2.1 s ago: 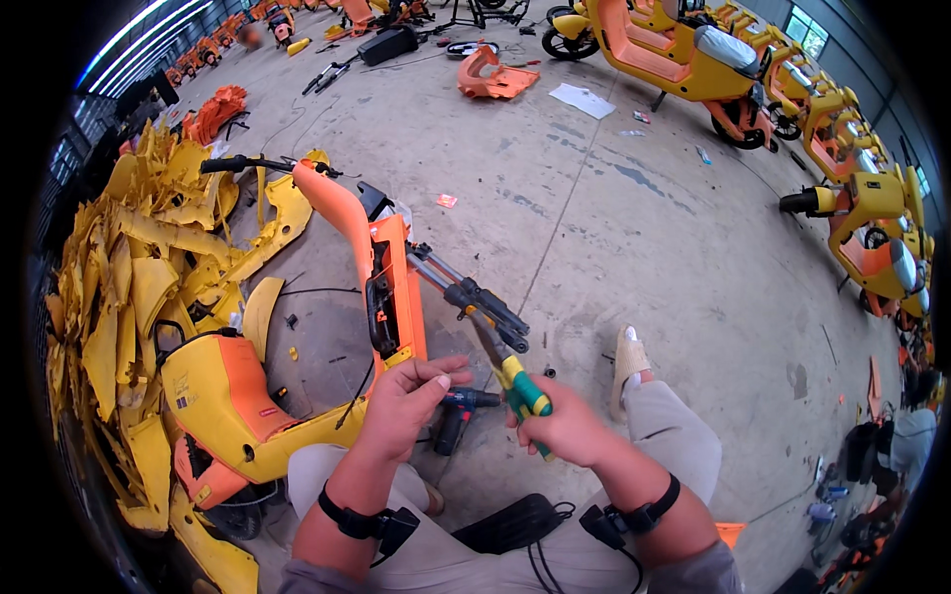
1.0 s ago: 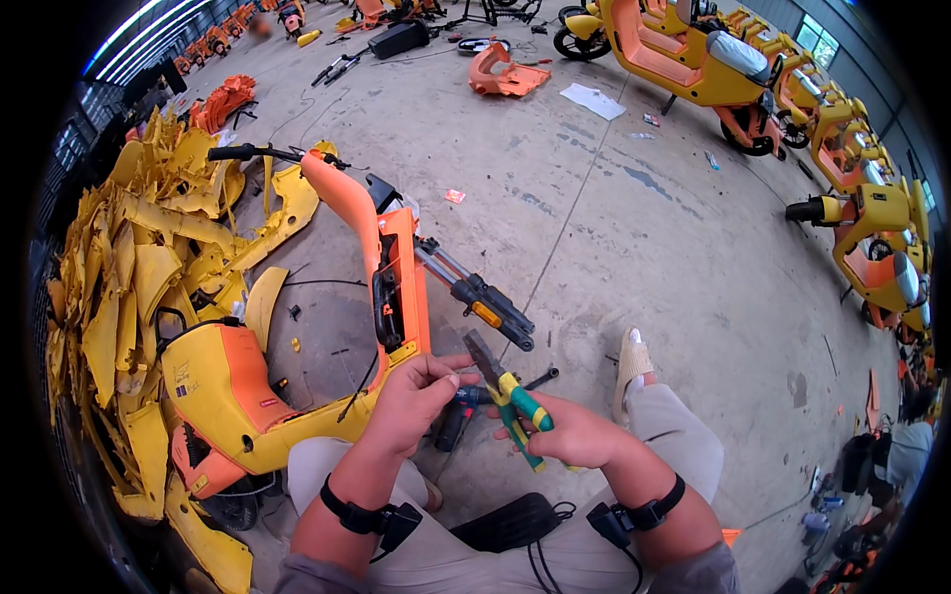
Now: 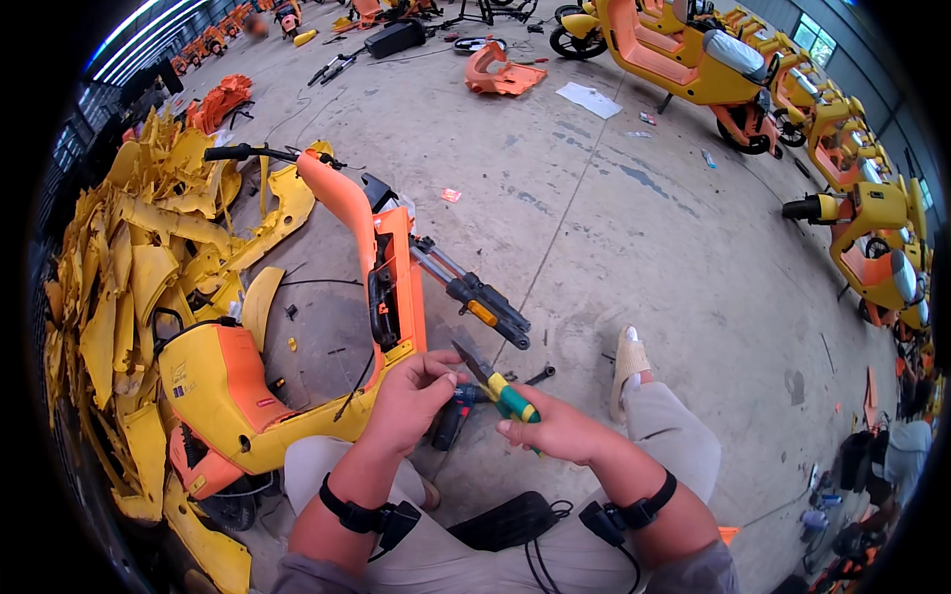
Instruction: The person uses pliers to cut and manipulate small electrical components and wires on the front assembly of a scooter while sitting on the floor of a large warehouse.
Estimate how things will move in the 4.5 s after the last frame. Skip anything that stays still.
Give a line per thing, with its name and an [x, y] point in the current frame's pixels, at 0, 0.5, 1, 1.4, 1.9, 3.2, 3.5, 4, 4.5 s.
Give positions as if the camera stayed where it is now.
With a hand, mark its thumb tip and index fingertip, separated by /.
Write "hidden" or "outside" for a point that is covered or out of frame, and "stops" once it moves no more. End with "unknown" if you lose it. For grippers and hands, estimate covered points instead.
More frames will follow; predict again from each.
right hand: [498, 429]/[496, 402] [487, 429]/[488, 416] [492, 423]/[488, 410] [495, 423]/[492, 411] [509, 430]/[485, 403] [502, 438]/[493, 413] [491, 438]/[489, 420] [488, 436]/[491, 414] [518, 407]/[514, 377]

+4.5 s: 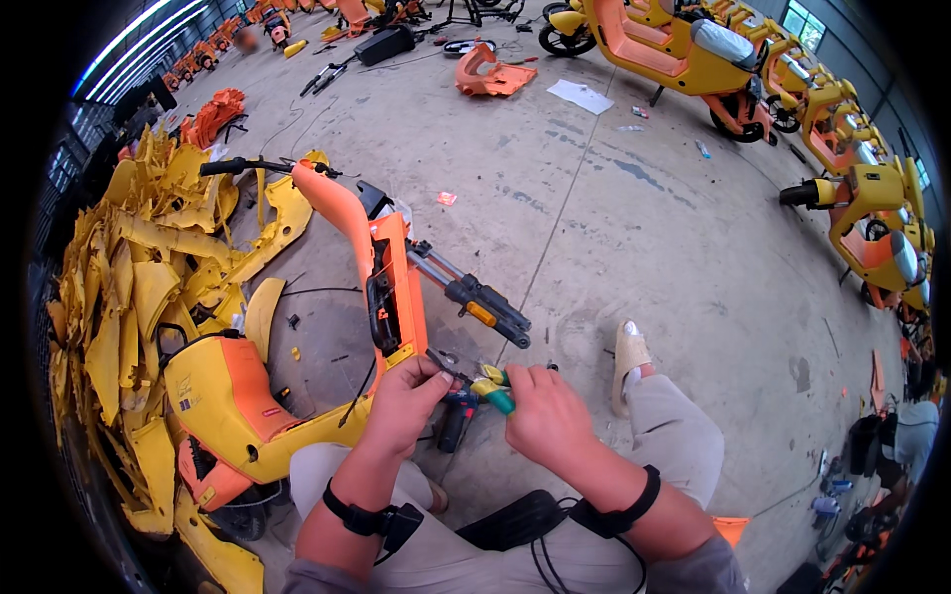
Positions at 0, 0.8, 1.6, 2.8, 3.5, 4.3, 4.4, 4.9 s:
right hand: [518, 405]/[513, 376] [493, 439]/[485, 418] [494, 435]/[492, 414] [494, 426]/[495, 406] [501, 425]/[501, 406] [496, 434]/[490, 416] stops

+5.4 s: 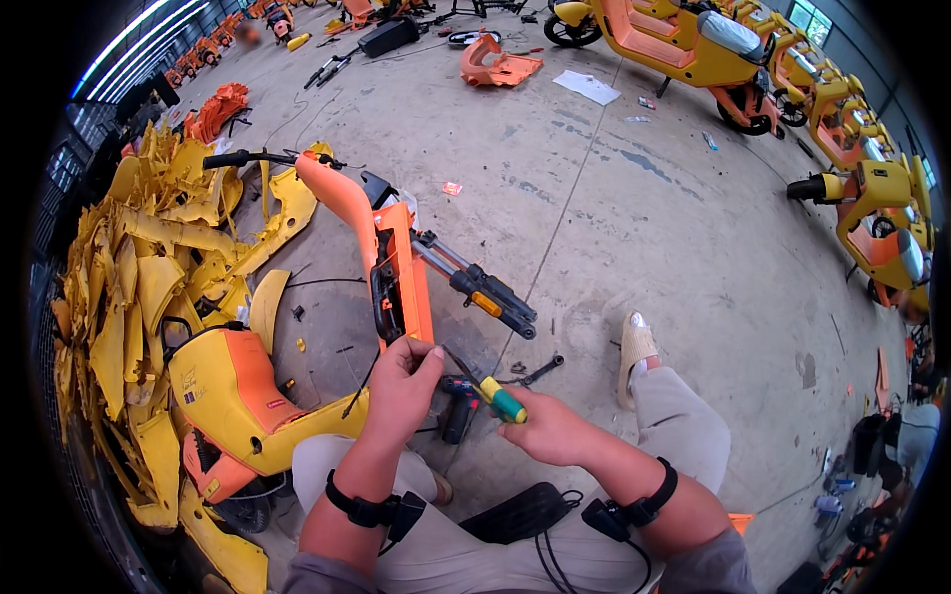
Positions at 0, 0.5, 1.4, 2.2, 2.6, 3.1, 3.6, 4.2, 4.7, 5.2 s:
green and yellow pliers: [489, 388] [492, 383] [501, 373] stops
left hand: [440, 354]/[436, 356] [438, 351]/[436, 353] [454, 364]/[452, 363] stops
right hand: [500, 430]/[491, 402] [508, 419]/[500, 388] [506, 415]/[503, 386] [500, 418]/[500, 390] [492, 417]/[497, 395] [511, 400]/[510, 374] [505, 414]/[499, 394] [496, 417]/[490, 393] [494, 412]/[497, 392] [503, 399]/[510, 377]

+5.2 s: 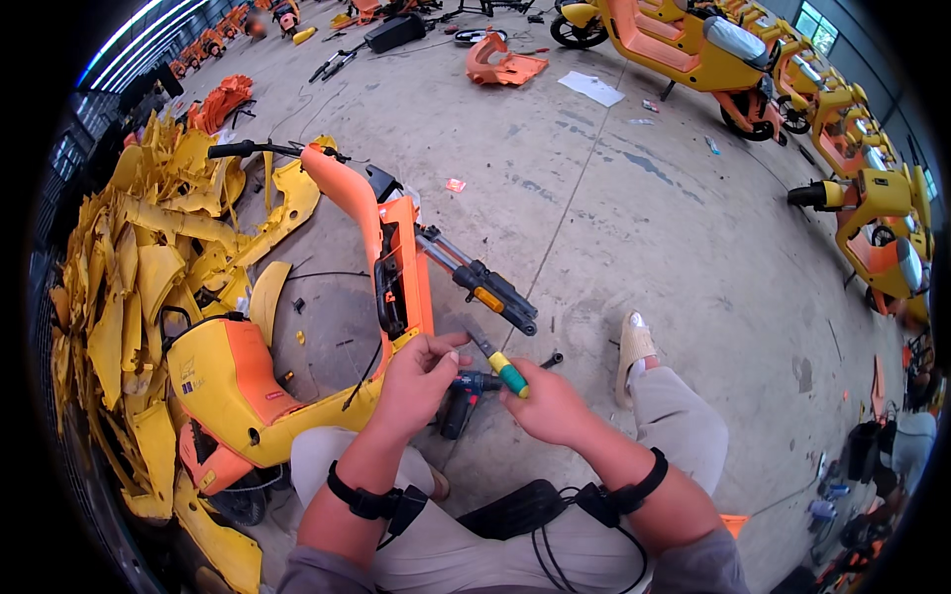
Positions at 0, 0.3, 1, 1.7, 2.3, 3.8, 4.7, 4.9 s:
green and yellow pliers: [498, 362] [496, 369] [491, 374] [501, 360] [499, 375] [473, 360] [479, 353] [464, 352]
left hand: [456, 354]/[456, 353] [456, 353]/[459, 351] [455, 356]/[455, 354] [455, 355]/[458, 353] [463, 356]/[462, 355] [425, 344]/[423, 348] [439, 345]/[444, 340] [433, 345]/[438, 342]
right hand: [506, 392]/[513, 371] [496, 412]/[493, 383] [493, 411]/[496, 382] [530, 393]/[525, 354] [505, 418]/[495, 389] [499, 383]/[504, 363] [486, 402]/[481, 384] [475, 398]/[469, 384]

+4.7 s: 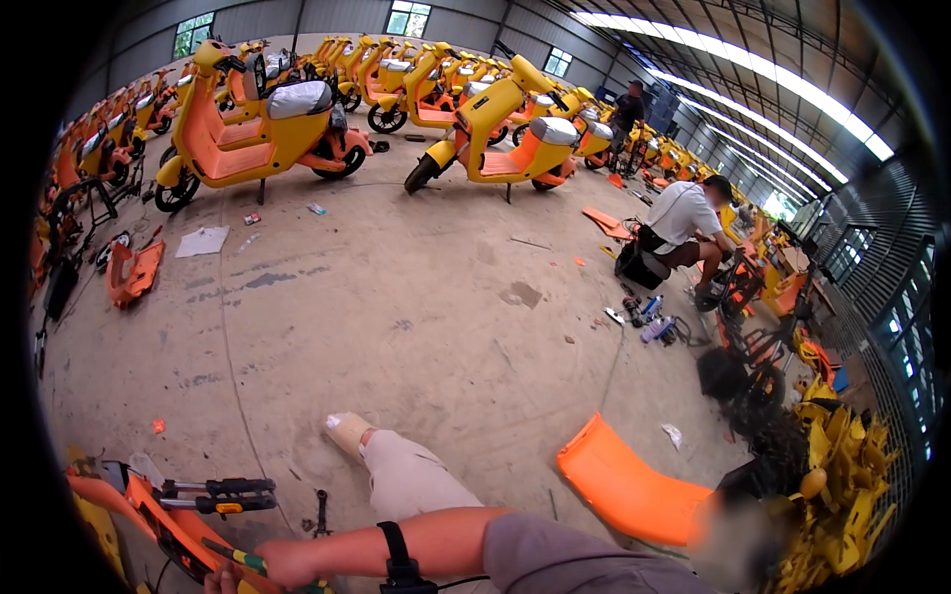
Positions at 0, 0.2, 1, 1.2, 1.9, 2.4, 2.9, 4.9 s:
green and yellow pliers: [242, 557] [240, 562] [256, 564] [257, 562] [251, 564] [246, 568] [239, 560] [219, 528]
left hand: [223, 571]/[226, 564] [221, 574]/[225, 569] [231, 562]/[234, 557] [227, 562]/[230, 558] [227, 563]/[229, 559] [222, 570]/[220, 564] [220, 566]/[216, 557] [205, 577]/[205, 573]
right hand: [280, 582]/[268, 573] [277, 585]/[267, 578] [278, 585]/[281, 580] [280, 583]/[279, 577] [278, 584]/[272, 578] [279, 586]/[274, 582] [276, 575]/[260, 567] [243, 555]/[225, 541]

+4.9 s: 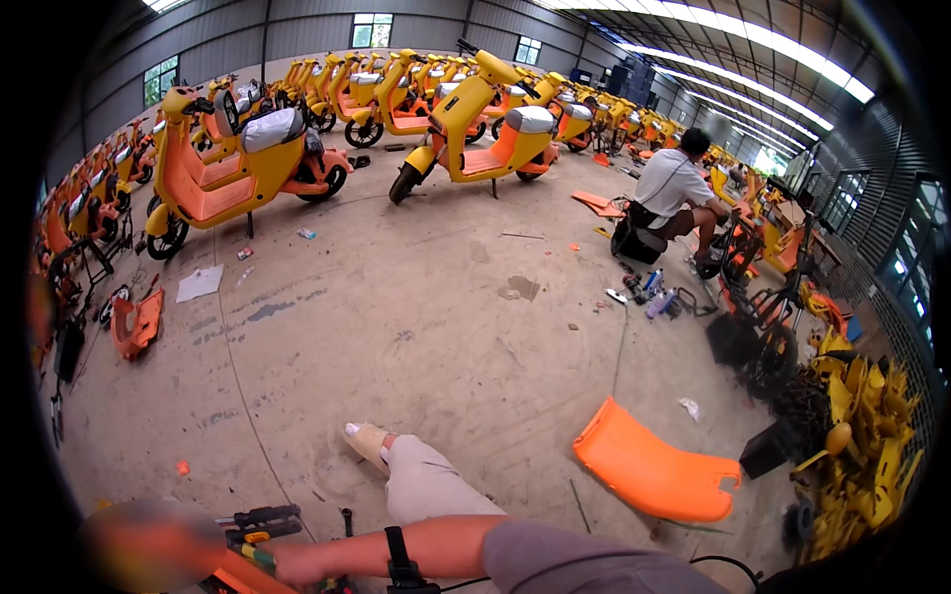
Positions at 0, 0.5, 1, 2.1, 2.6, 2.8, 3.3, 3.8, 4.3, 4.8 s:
green and yellow pliers: [253, 552] [282, 579] [285, 580] [272, 582] [270, 582] [267, 583] [306, 555] [301, 576] [303, 581] [305, 589]
left hand: outside [258, 582]/[256, 583] [263, 579]/[262, 580] [252, 586]/[252, 584] [248, 590]/[247, 586] [243, 592]/[243, 587] [259, 583]/[259, 581] [269, 583]/[268, 584] outside outside
right hand: [277, 575]/[260, 564] outside/[298, 590] [318, 592]/[307, 588] [306, 592]/[290, 585] [292, 593]/[282, 579] outside/[275, 589] [319, 576]/[307, 567] outside/[311, 586] outside/[310, 593] outside/[307, 593]

